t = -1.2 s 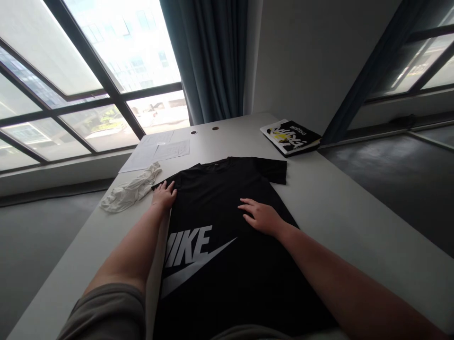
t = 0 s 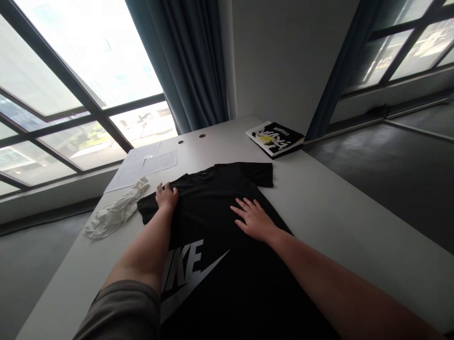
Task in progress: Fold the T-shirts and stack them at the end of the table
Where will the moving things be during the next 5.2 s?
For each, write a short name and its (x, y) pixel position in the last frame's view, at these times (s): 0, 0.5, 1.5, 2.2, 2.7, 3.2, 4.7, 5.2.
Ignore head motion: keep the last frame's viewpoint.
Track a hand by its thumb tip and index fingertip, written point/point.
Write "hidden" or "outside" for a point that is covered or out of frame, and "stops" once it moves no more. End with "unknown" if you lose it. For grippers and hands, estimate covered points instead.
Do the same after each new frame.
black Nike T-shirt: (221, 240) (220, 241) (223, 240) (223, 248) (225, 252) (221, 254) (220, 253) (224, 240)
left hand: (175, 188)/(169, 183) (159, 204)/(154, 201) (152, 209)/(144, 206) (165, 253)/(164, 236) (201, 277)/(195, 254) (193, 282)/(189, 258) (201, 251)/(193, 234) (204, 214)/(198, 203)
right hand: (236, 220)/(231, 207) (236, 222)/(230, 208) (239, 217)/(236, 203) (248, 229)/(245, 211) (262, 252)/(257, 231) (250, 262)/(247, 237) (241, 237)/(239, 215) (237, 209)/(239, 194)

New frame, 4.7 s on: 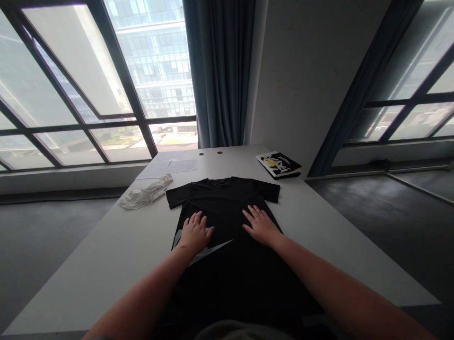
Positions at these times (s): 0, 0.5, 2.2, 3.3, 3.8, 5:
left hand: (212, 228)/(207, 217) (215, 207)/(212, 199) stops
right hand: (243, 225)/(244, 211) (242, 209)/(245, 199) (269, 185)/(270, 183) (236, 202)/(234, 193) (243, 186)/(247, 180) (263, 211)/(259, 202)

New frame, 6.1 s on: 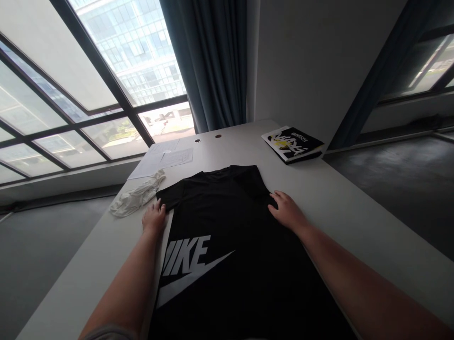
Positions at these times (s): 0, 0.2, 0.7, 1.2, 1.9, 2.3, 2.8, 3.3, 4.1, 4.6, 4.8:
black Nike T-shirt: (226, 241) (227, 242) (226, 240) (225, 241) (227, 241) (227, 240) (227, 240) (228, 240) (222, 235) (223, 213) (222, 213)
left hand: (164, 207)/(159, 200) (167, 206)/(166, 202) (169, 205)/(170, 198) (199, 201)/(197, 186) (198, 199)/(193, 191) (198, 200)/(197, 192) (201, 199)/(200, 189) (199, 207)/(205, 198) (201, 254)/(204, 236) (197, 226)/(195, 214) (195, 247)/(195, 231)
right hand: (271, 204)/(269, 195) (270, 204)/(269, 195) (269, 206)/(267, 195) (269, 207)/(267, 196) (269, 208)/(266, 196) (268, 208)/(263, 196) (264, 205)/(259, 196) (265, 206)/(260, 197) (247, 243)/(243, 224) (245, 220)/(242, 206) (250, 242)/(245, 224)

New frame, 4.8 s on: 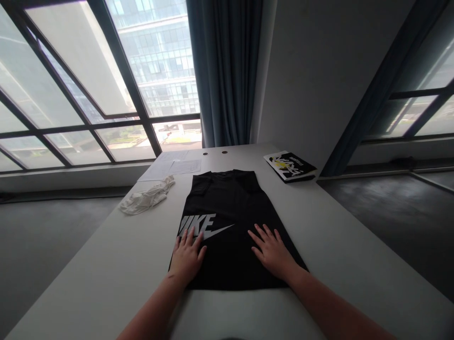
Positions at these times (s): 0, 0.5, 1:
left hand: (202, 247)/(202, 232) (191, 263)/(192, 246) (169, 280)/(170, 261)
right hand: (253, 246)/(249, 230) (252, 252)/(248, 234) (253, 256)/(250, 238)

